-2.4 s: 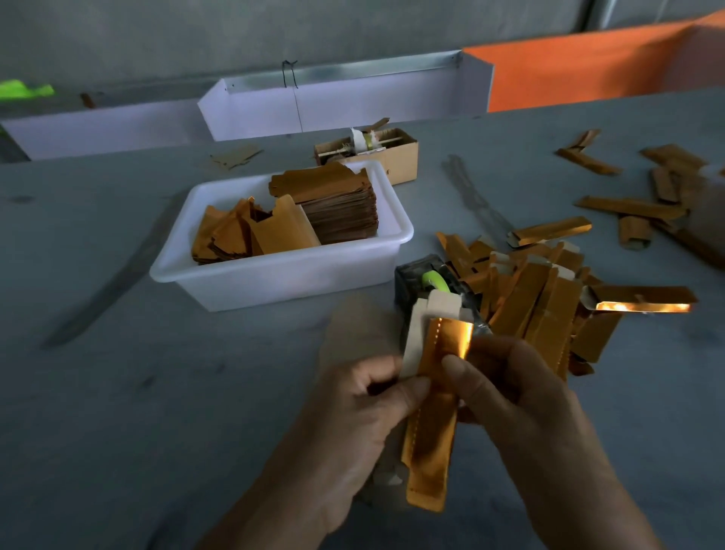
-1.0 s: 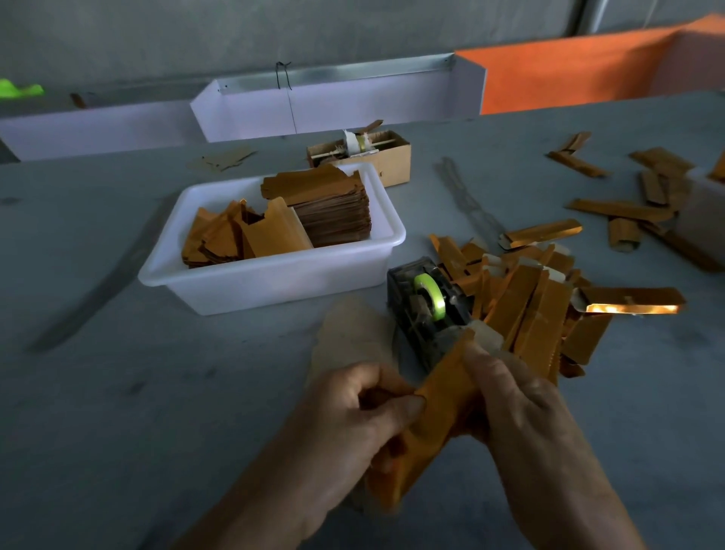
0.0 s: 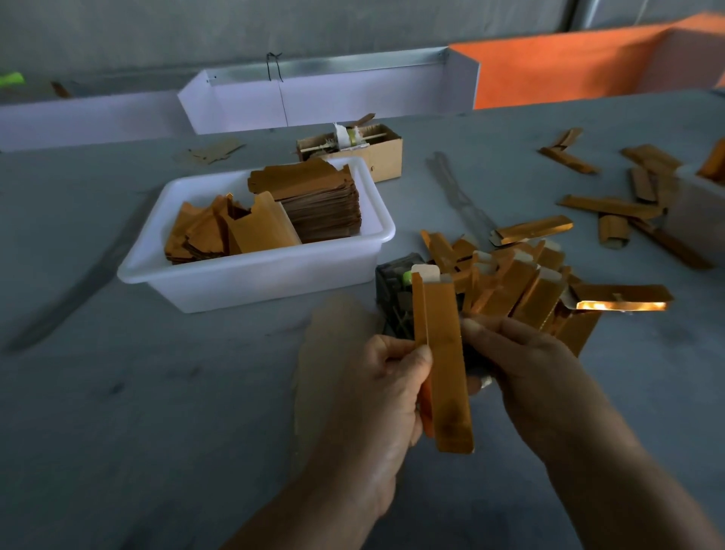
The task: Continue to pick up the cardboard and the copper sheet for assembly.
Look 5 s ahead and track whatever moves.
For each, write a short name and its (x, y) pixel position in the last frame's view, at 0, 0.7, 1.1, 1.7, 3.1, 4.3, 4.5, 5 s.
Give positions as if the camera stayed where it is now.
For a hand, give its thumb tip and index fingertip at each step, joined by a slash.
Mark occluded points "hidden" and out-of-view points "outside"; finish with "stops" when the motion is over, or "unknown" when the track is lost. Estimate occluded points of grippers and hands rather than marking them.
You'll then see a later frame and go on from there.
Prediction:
copper foil cardboard sleeve: (443, 361) (453, 357) (452, 356) (458, 368) (464, 356) (610, 360) stops
copper foil cardboard sleeve: (328, 363) (328, 363) (328, 363) (328, 363) (328, 363) (335, 389) (331, 395) (382, 370)
left hand: (421, 342)/(427, 355) (438, 342)/(439, 351) (439, 336)/(443, 345) (453, 352)/(454, 361) (441, 371)/(450, 378) (333, 350)/(304, 342) (315, 341)/(296, 343) (385, 309)/(368, 301)
right hand: (466, 326)/(444, 338) (466, 360)/(466, 369) (480, 369)/(480, 365) (483, 382)/(452, 360) (428, 372)/(485, 349) (552, 283)/(571, 257) (532, 302)/(529, 279) (419, 363)/(400, 348)

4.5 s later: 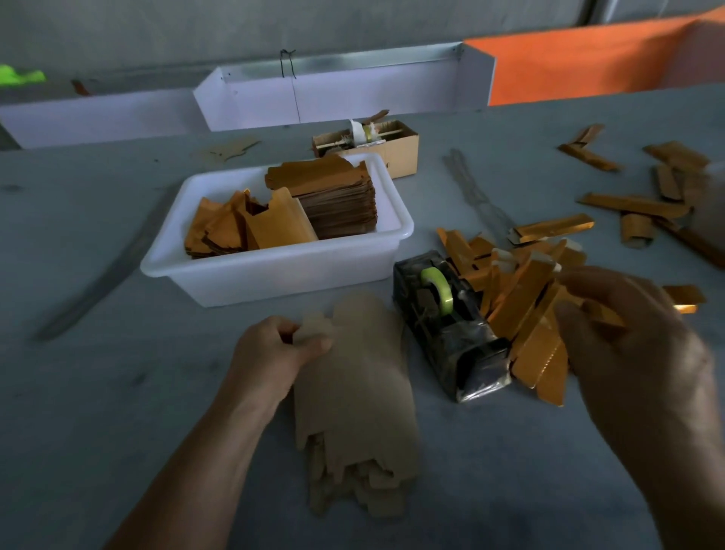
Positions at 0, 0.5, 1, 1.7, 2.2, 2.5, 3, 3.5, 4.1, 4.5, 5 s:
copper foil cardboard sleeve: (349, 391) (413, 368) (422, 393) (444, 382) (458, 433) (451, 428) (473, 378) (448, 433) (432, 382) (474, 378) (477, 360)
left hand: (332, 336)/(314, 338) (411, 305)/(391, 298) (438, 370)/(420, 343) (446, 366)/(458, 390) (445, 381)/(448, 381) (441, 380)/(440, 379) (432, 436)/(438, 419) (439, 402)/(435, 417) (415, 352)/(419, 376) (454, 361)/(460, 367) (453, 342)/(460, 351)
right hand: (559, 301)/(555, 277) (447, 360)/(424, 345) (443, 380)/(440, 384) (446, 389)/(437, 382) (453, 381)/(431, 372) (447, 377)/(428, 366) (449, 371)/(429, 374) (451, 359)/(451, 371) (509, 320)/(499, 324) (472, 331)/(469, 342) (498, 325)/(470, 333)

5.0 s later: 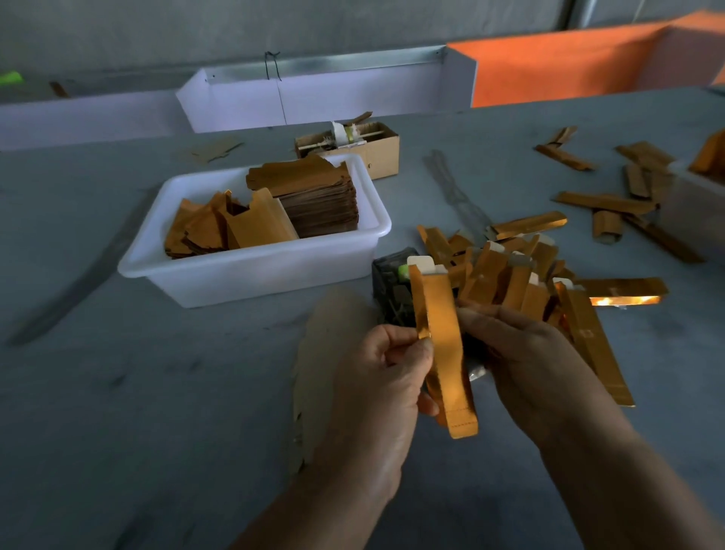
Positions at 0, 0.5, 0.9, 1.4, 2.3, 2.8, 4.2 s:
copper foil cardboard sleeve: (443, 348) (436, 346) (448, 341) (447, 345) (453, 369) (456, 359) (487, 298)
copper foil cardboard sleeve: (323, 357) (323, 357) (323, 357) (323, 357) (323, 357) (323, 357) (353, 378)
left hand: (426, 334)/(433, 342) (420, 333)/(427, 347) (436, 324)/(438, 328) (437, 326)/(442, 328) (447, 363)/(456, 362) (439, 356)/(454, 371) (352, 363)/(309, 350)
right hand: (467, 316)/(442, 325) (459, 345)/(463, 357) (462, 352)/(462, 362) (493, 353)/(488, 350) (446, 356)/(469, 310) (444, 352)/(465, 327) (549, 248)/(566, 221)

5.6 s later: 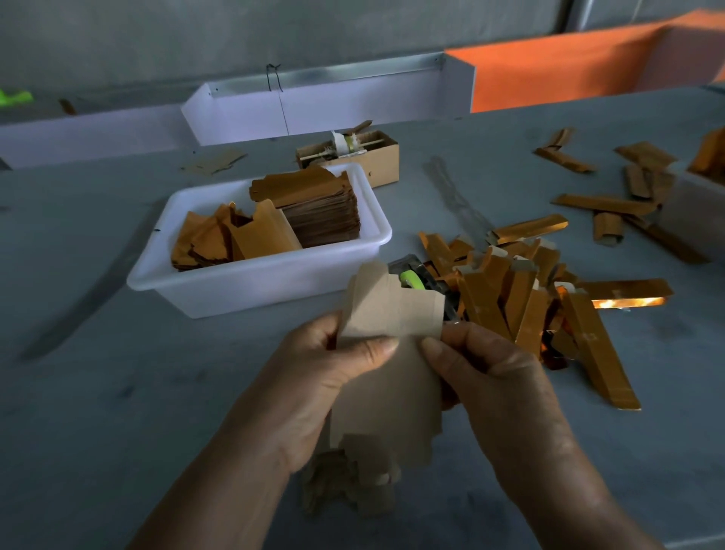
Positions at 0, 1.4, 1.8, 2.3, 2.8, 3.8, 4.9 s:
copper foil cardboard sleeve: (390, 363) (414, 398) (438, 349) (418, 401) (388, 349) (434, 346) (447, 343)
left hand: (395, 352)/(395, 323) (424, 357)/(422, 336) (408, 394)/(401, 342) (418, 377)/(415, 384) (377, 339)/(378, 354) (417, 331)/(426, 342) (441, 331)/(444, 335)
right hand: (420, 344)/(416, 357) (431, 346)/(416, 342) (428, 337)/(414, 346) (453, 332)/(437, 358) (501, 307)/(494, 312) (464, 329)/(462, 347) (485, 349)/(455, 333)

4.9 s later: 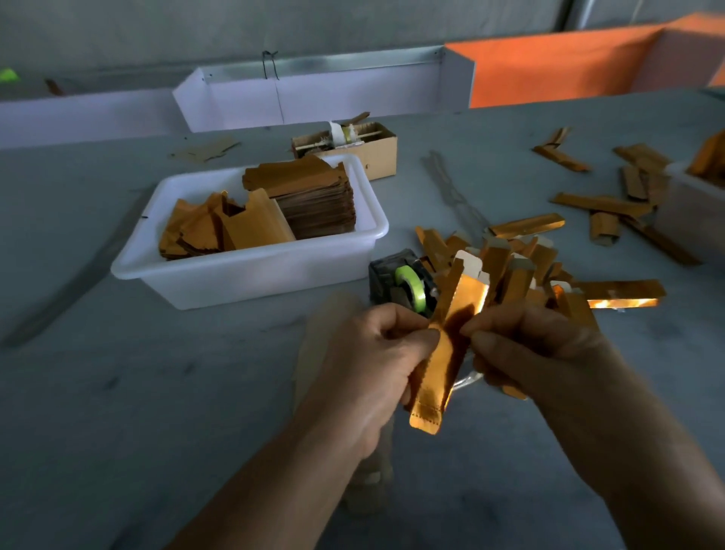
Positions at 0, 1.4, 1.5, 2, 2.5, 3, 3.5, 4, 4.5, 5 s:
copper foil cardboard sleeve: (449, 342) (447, 325) (447, 328) (504, 294) (497, 294) stops
copper foil cardboard sleeve: (321, 346) (321, 346) (321, 346) (321, 346) (318, 386) (338, 334) (374, 357) (395, 344) (413, 397) (412, 403)
left hand: (438, 328)/(441, 333) (430, 335)/(438, 345) (429, 331)/(437, 340) (325, 315)/(322, 320) (321, 362)/(305, 349) (338, 306)/(353, 289) (403, 341)/(382, 318) (408, 330)/(419, 338) (416, 352)/(428, 362) (404, 361)/(398, 361)
right hand: (485, 349)/(454, 331) (427, 350)/(478, 327) (436, 348)/(454, 329) (509, 275)/(498, 282) (519, 295)/(531, 267) (422, 327)/(403, 312) (403, 354)/(411, 355) (409, 358)/(405, 350) (419, 372)/(429, 343) (410, 355)/(405, 344)

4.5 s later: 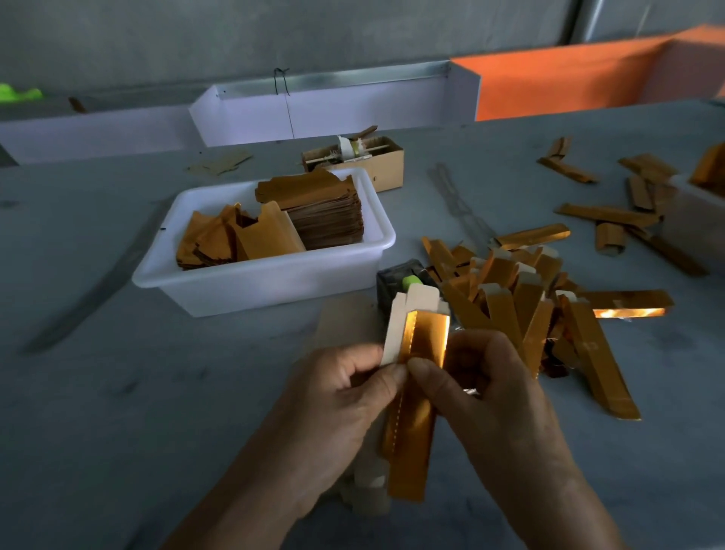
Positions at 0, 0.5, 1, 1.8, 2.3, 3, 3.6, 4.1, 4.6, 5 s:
copper foil cardboard sleeve: (413, 394) (412, 399) (447, 359) (408, 345) (431, 341) (439, 337) (438, 338) (444, 376) (451, 375) (461, 349)
left hand: (420, 358)/(432, 368) (409, 367)/(403, 367) (447, 436)/(434, 410) (389, 333)/(396, 351) (411, 326)/(417, 338) (420, 324)/(426, 334) (424, 321)/(428, 333) (441, 354)/(449, 362) (453, 362)/(459, 367) (439, 357)/(453, 375)
right hand: (423, 377)/(433, 350) (415, 361)/(410, 350) (417, 354)/(409, 378) (460, 327)/(461, 337) (442, 331)/(440, 344) (458, 357)/(464, 373) (490, 342)/(488, 350) (445, 364)/(442, 307) (442, 361)/(473, 338) (441, 349)/(470, 328)

